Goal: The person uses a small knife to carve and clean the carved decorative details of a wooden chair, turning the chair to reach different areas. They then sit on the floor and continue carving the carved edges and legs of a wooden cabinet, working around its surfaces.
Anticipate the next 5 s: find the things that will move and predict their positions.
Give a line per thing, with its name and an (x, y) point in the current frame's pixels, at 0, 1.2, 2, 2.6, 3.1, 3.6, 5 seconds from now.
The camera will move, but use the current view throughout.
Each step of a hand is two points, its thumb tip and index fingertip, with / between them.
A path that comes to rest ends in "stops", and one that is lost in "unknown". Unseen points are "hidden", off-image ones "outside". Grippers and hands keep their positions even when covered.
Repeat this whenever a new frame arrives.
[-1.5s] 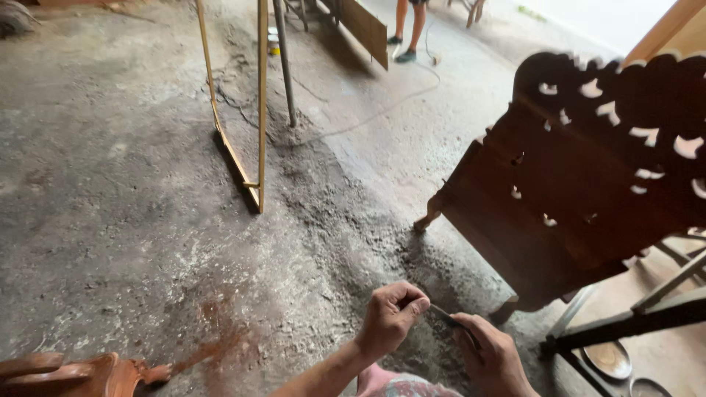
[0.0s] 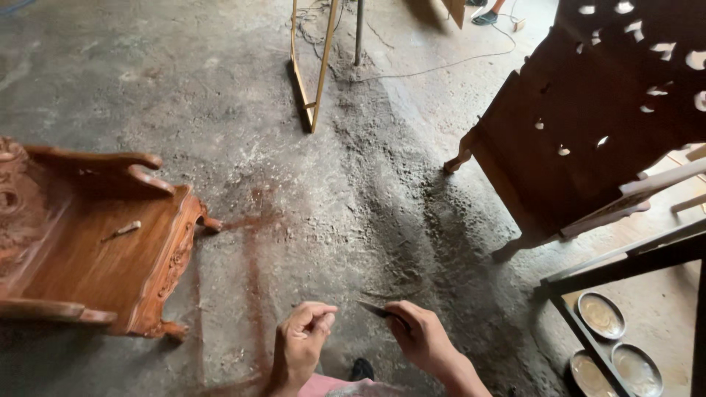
small dark carving knife: (382, 312) outside (54, 344) (3, 326) outside outside hidden
left hand: (329, 320)/(328, 315) outside (63, 379)/(64, 371) outside outside outside outside
right hand: (390, 320)/(386, 309) outside (67, 349)/(62, 341) (12, 334)/(12, 324) outside outside outside

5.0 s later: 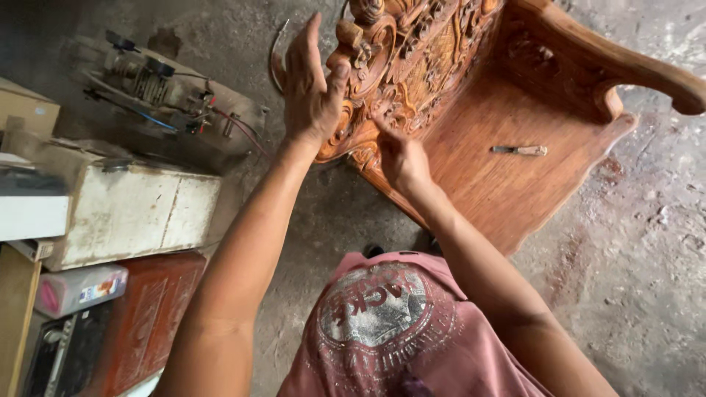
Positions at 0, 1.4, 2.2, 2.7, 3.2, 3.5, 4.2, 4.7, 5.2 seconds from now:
small dark carving knife: hidden hidden (411, 76) (401, 90) (402, 116) (397, 116) (386, 116) (376, 109) (393, 108)
left hand: (345, 65)/(313, 10) (333, 59)/(308, 19) (339, 59)/(312, 26) (337, 61)/(316, 24) (335, 60)/(313, 26) (327, 65)/(310, 33) (314, 65)/(307, 33) (320, 69)/(310, 38) (328, 75)/(311, 40)
right hand: (389, 130)/(379, 108) (404, 117)/(398, 98) (421, 103)/(413, 80) (429, 104)/(408, 79) (426, 117)/(405, 95) (427, 97)/(410, 68) (399, 138)/(379, 117) (412, 104)/(360, 111) (418, 97)/(370, 105)

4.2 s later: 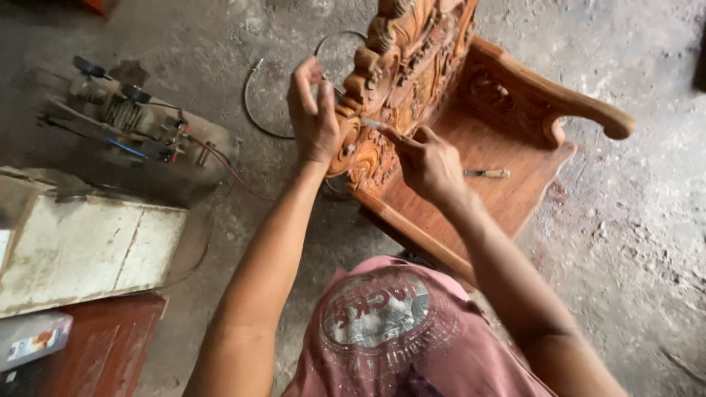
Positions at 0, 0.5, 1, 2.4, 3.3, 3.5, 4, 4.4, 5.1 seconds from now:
small dark carving knife: (381, 128) (374, 119) (389, 119) (400, 108) (409, 97) (415, 94) (429, 86) (421, 112) (427, 80)
left hand: (326, 77)/(315, 54) (331, 81)/(317, 58) (338, 87)/(319, 59) (358, 89)/(336, 61) (371, 94)/(359, 92) (371, 97)/(361, 94) (374, 97)/(358, 95) (377, 96)/(362, 94) (384, 94)/(364, 92)
right hand: (393, 147)/(375, 129) (406, 115)/(361, 121) (412, 110)/(369, 117) (404, 135)/(392, 112) (414, 124)/(405, 111) (408, 117)/(399, 106) (434, 103)/(427, 85) (430, 115)/(419, 101) (444, 89)/(431, 76)

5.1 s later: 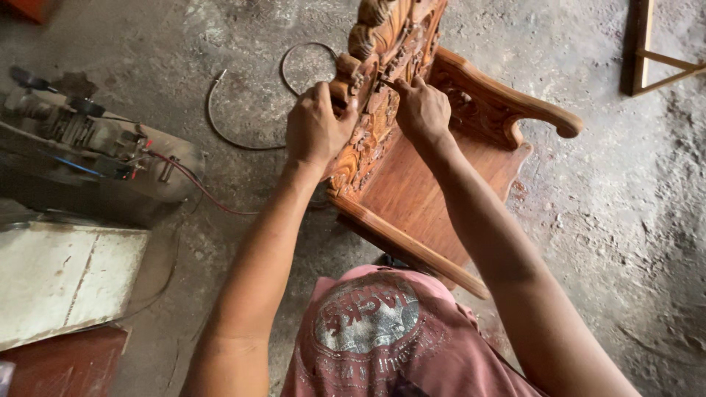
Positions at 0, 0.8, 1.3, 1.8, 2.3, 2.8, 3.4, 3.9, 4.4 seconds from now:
small dark carving knife: (392, 85) (389, 85) (395, 80) (389, 80) (381, 99) (385, 84) (397, 75) stops
right hand: (408, 93)/(395, 81) (405, 89)/(400, 83) (408, 85)/(394, 82) (406, 87)/(393, 75) (394, 96)/(385, 92) (405, 95)/(387, 84) (413, 76)/(406, 79) (412, 71)/(410, 77) (410, 78)/(407, 76)

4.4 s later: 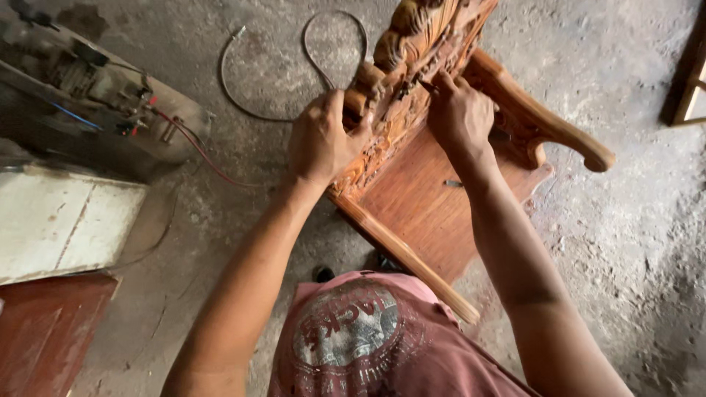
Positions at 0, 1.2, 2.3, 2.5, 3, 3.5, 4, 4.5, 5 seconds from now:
small dark carving knife: (427, 86) (417, 84) (418, 84) (422, 83) (421, 83) (419, 84) (438, 44) (436, 49) (415, 71)
right hand: (436, 90)/(434, 87) (421, 82)/(423, 89) (419, 81)/(423, 83) (415, 83)/(417, 82) (429, 82)/(426, 82) (420, 92)/(410, 79) (454, 53)/(439, 41) (442, 61)/(425, 51) (434, 64)/(419, 59)

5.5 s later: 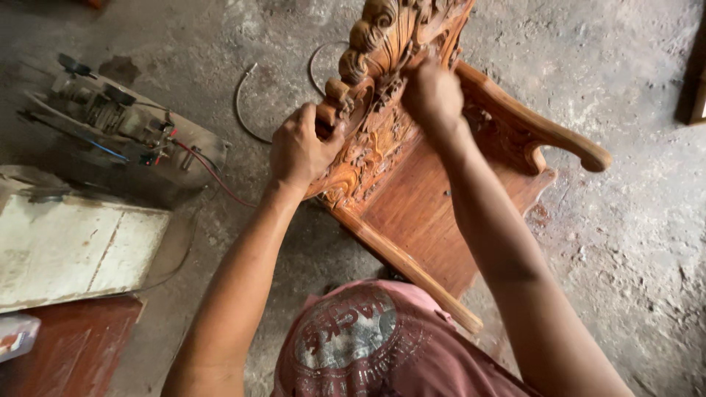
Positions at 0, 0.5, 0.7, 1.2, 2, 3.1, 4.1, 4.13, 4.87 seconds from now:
small dark carving knife: (393, 88) (394, 90) (394, 91) hidden hidden outside outside outside (601, 393)
left hand: (341, 123)/(323, 119) (341, 126)/(324, 121) (342, 124)/(320, 121) (339, 126)/(321, 122) (329, 132)/(307, 128) (357, 249)/(357, 249) outside/(521, 393) outside outside/(576, 394)
right hand: (422, 68)/(404, 67) (419, 57)/(407, 59) (410, 81)/(401, 77) (409, 85)/(399, 77) (450, 55)/(447, 41) outside outside/(607, 383) outside/(610, 382) (587, 385)/(585, 370)

